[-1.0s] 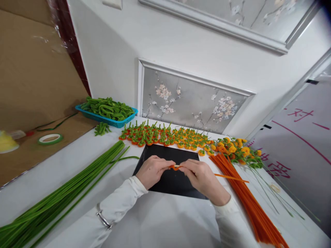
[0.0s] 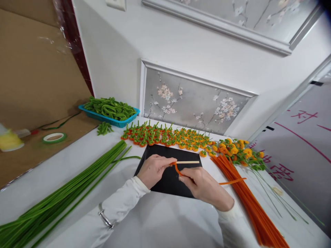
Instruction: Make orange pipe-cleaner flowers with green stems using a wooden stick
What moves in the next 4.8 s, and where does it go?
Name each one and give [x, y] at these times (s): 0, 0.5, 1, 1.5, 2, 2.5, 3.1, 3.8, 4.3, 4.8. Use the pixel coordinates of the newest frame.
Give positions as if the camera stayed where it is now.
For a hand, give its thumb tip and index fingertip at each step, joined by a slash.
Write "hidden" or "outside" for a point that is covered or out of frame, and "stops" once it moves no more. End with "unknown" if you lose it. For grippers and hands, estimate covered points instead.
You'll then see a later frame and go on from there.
wooden stick: [180, 163] [183, 171] [183, 172] [180, 177] [184, 180] [177, 171] [180, 177] [176, 166] [181, 177] [180, 165]
left hand: [169, 163]/[178, 160] [170, 167]/[180, 169] [169, 169]/[177, 170] [178, 181]/[178, 178] [178, 181]/[182, 175] [170, 171]/[173, 174] [173, 174]/[175, 177] [168, 167]/[174, 167] [173, 175]/[176, 177] [171, 167]/[178, 162]
right hand: [182, 176]/[186, 186] [186, 161]/[186, 170] [184, 163]/[187, 174] [182, 168]/[184, 178] [181, 175]/[182, 183] [180, 178]/[180, 188] [181, 169]/[182, 176] [179, 180]/[182, 192] [183, 164]/[183, 167] [179, 174]/[182, 184]

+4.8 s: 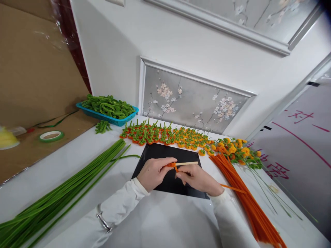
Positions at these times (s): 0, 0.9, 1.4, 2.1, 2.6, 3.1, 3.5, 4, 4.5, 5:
wooden stick: [179, 164] [179, 172] [181, 176] [177, 162] [176, 167] [180, 173] [183, 176] [181, 164] [178, 161] [177, 160]
orange pipe cleaner: [175, 167] [176, 170] [178, 172] [174, 171] [174, 169] [175, 171] [178, 176] [176, 165] [175, 165] [173, 164]
left hand: [170, 165]/[178, 161] [170, 170]/[174, 171] [175, 175]/[174, 178] [171, 166]/[177, 165] [171, 168]/[175, 169] [173, 171]/[175, 171] [176, 175]/[179, 176] [175, 168]/[180, 162] [175, 164]/[177, 164] [173, 164]/[177, 163]
right hand: [178, 173]/[181, 182] [180, 162]/[180, 165] [180, 164]/[182, 170] [178, 175]/[178, 185] [180, 167]/[178, 170] [181, 164]/[179, 167] [180, 171]/[180, 175] [180, 169]/[182, 176] [177, 170]/[176, 177] [174, 168]/[174, 178]

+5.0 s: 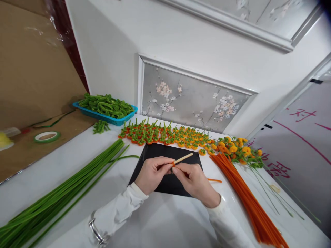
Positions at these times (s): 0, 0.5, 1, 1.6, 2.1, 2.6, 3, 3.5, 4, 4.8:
wooden stick: [177, 161] [179, 163] [177, 162] [174, 169] [182, 174] [178, 163] [178, 162] [178, 161] [180, 163] [175, 159]
orange pipe cleaner: [173, 165] [174, 166] [175, 166] [173, 171] [177, 174] [174, 165] [174, 164] [174, 162] [176, 165] [172, 162]
left hand: [173, 165]/[178, 163] [175, 169]/[179, 165] [171, 165]/[176, 162] [172, 170]/[176, 172] [175, 175]/[179, 175] [175, 168]/[176, 167] [176, 168]/[176, 168] [172, 165]/[175, 163] [174, 167]/[178, 167] [170, 165]/[176, 157]
right hand: [174, 170]/[174, 179] [178, 168]/[179, 178] [179, 171]/[179, 175] [177, 166]/[178, 170] [179, 171]/[182, 179] [176, 167]/[174, 163] [176, 166]/[175, 166] [176, 165]/[176, 166] [177, 166]/[176, 163] [174, 164]/[171, 159]

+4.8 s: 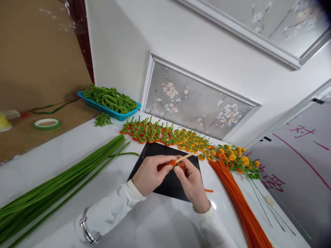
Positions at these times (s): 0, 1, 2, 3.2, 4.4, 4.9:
wooden stick: [178, 161] [181, 173] [177, 167] [176, 168] [179, 171] [175, 166]
orange pipe cleaner: [175, 163] [176, 171] [174, 173] stops
left hand: [172, 166]/[178, 159] [175, 173]/[177, 175] [171, 168]/[178, 167] [169, 170]/[176, 172] [173, 174]/[177, 174] [167, 168]/[175, 164]
right hand: [176, 166]/[173, 160] [181, 161]/[179, 165] [180, 182]/[184, 192] [179, 185]/[183, 193] [179, 176]/[178, 182] [178, 181]/[183, 191]

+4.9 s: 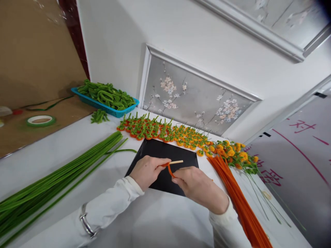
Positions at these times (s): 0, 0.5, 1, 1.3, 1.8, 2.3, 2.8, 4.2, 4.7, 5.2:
wooden stick: [172, 163] [177, 171] [176, 166] [173, 160] [177, 172] [178, 171] [173, 158] [175, 161] [172, 158] [177, 170]
left hand: [164, 165]/[172, 161] [172, 173]/[176, 174] [170, 168]/[176, 163] [166, 163]/[172, 160] [168, 173]/[175, 173] [169, 171]/[175, 173] [167, 165]/[174, 156] [169, 164]/[173, 163] [165, 161]/[172, 158] [171, 170]/[176, 172]
right hand: [175, 178]/[180, 187] [179, 159]/[177, 161] [178, 170]/[179, 179] [177, 178]/[183, 187] [179, 163]/[178, 166] [179, 163]/[181, 171] [177, 172]/[184, 182] [177, 166]/[177, 173] [178, 171]/[179, 179] [180, 159]/[180, 162]

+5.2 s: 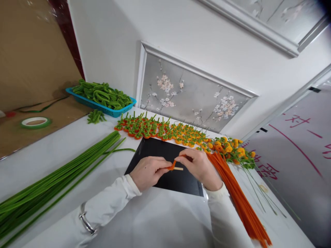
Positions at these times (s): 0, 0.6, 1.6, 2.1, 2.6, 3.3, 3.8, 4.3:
wooden stick: [175, 168] [171, 155] [176, 167] [172, 157] [171, 161] [176, 164] [171, 157] [168, 161]
orange pipe cleaner: [172, 167] [168, 158] [171, 167] [168, 159] [168, 163] [169, 165] [168, 159] [167, 162]
left hand: [169, 168]/[175, 170] [164, 160]/[171, 155] [171, 169]/[175, 167] [166, 161]/[173, 156] [166, 163]/[171, 164] [170, 166]/[175, 164] [165, 160]/[171, 155] [167, 163]/[173, 159]
right hand: [177, 157]/[178, 160] [178, 167]/[176, 175] [178, 161]/[181, 170] [177, 164]/[179, 173] [176, 167]/[174, 173] [176, 163]/[177, 171] [174, 164]/[172, 172] [173, 158]/[173, 162]

